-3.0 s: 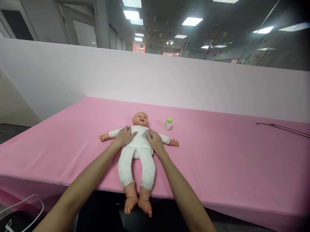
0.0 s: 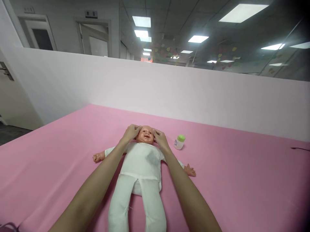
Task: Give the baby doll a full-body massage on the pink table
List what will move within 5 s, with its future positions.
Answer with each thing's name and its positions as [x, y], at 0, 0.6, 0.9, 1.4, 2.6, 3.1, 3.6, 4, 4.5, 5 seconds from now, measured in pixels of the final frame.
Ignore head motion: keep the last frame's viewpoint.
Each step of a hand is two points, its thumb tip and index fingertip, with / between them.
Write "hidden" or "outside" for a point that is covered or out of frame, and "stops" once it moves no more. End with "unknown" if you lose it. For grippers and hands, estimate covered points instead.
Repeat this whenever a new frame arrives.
right hand: [152, 128]/[149, 130] [151, 129]/[149, 129] [151, 128]/[149, 130] [148, 134]/[149, 128] [148, 140]/[149, 128] [157, 136]/[155, 130] unknown

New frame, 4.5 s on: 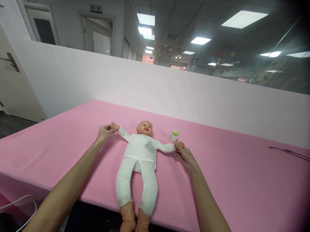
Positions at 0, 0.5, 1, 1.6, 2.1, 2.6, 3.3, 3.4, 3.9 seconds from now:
left hand: [119, 128]/[116, 128] [134, 146]/[137, 145] [121, 128]/[119, 131] [133, 139]/[136, 135] [131, 137]/[133, 134] [129, 135]/[129, 132] [131, 139]/[135, 136] [130, 135]/[130, 133] [130, 142]/[137, 140]
right hand: [173, 142]/[174, 148] [153, 153]/[149, 149] [172, 140]/[173, 143] [158, 147]/[157, 142] [161, 146]/[163, 139] [164, 143]/[167, 140] [157, 149]/[156, 144] [162, 145]/[163, 140] [155, 152]/[154, 147]

